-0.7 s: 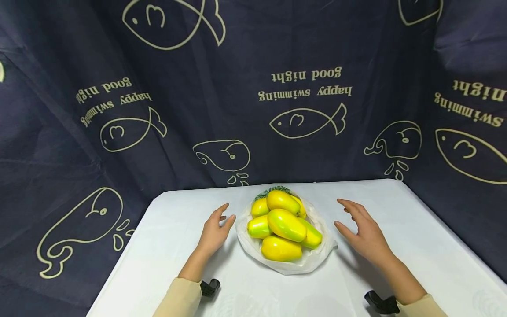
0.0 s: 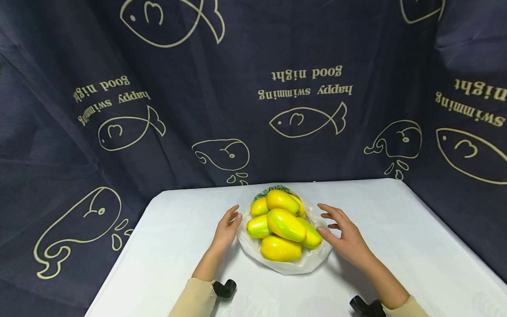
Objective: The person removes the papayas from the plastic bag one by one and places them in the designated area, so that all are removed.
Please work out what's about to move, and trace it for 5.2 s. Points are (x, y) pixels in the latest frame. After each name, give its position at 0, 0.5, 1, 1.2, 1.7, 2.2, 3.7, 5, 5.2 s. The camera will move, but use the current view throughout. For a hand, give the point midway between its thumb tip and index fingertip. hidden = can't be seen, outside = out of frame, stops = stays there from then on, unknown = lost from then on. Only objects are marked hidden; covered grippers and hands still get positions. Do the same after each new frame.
yellow-green papaya: (286, 225) (286, 225) (286, 225) (286, 225) (287, 224) (289, 223) (324, 202) (342, 203) (345, 204)
right hand: (319, 217) (305, 223) (297, 227) (295, 227) (292, 228) (295, 225) (331, 205) (351, 206) (354, 208)

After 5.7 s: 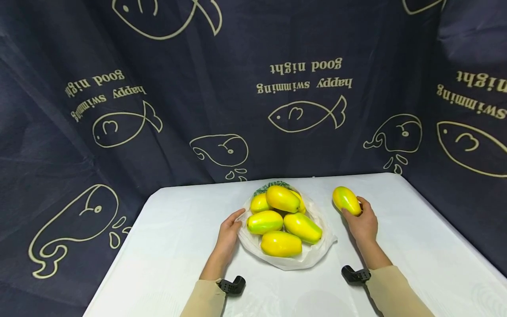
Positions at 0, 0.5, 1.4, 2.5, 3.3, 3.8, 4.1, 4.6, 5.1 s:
right hand: (355, 205) (355, 204) (355, 204) (331, 193) (304, 199) (295, 202) stops

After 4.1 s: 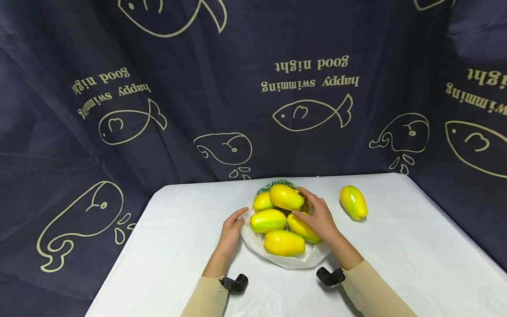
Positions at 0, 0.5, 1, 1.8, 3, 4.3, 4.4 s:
yellow papaya: (287, 197) (287, 198) (289, 199) (303, 193) (348, 187) (380, 195) (380, 196)
right hand: (297, 201) (297, 202) (299, 202) (314, 198) (360, 195) (392, 203) (393, 204)

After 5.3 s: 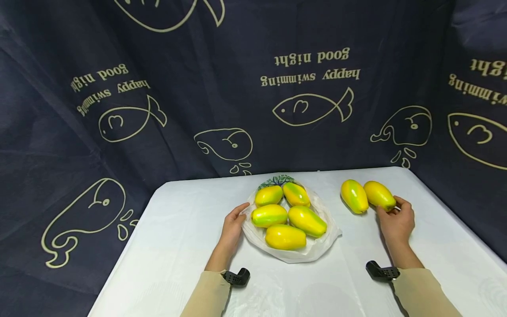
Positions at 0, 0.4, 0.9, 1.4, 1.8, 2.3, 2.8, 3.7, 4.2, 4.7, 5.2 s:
right hand: (392, 204) (389, 205) (389, 204) (388, 203) (384, 198) (366, 191) (335, 201) (313, 218) stops

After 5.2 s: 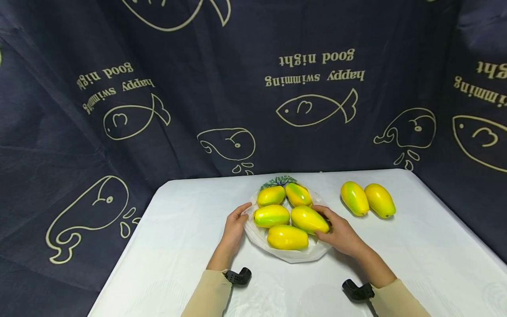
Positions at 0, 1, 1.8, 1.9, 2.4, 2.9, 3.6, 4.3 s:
yellow-green papaya: (310, 220) (318, 208) (337, 194) (340, 194) (355, 189) (368, 188) (392, 189) (405, 194)
right hand: (315, 222) (326, 210) (345, 197) (349, 196) (364, 191) (377, 189) (404, 191) (417, 197)

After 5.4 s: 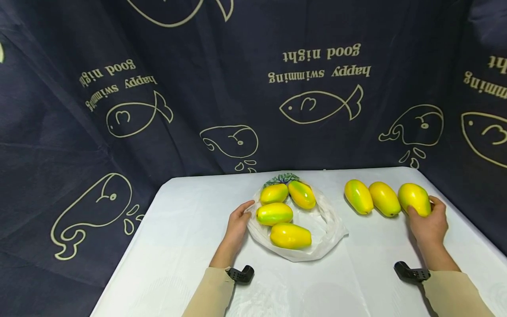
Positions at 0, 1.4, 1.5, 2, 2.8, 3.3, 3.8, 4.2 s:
right hand: (428, 203) (423, 202) (424, 200) (411, 191) (352, 195) (324, 211) (307, 223) (299, 231)

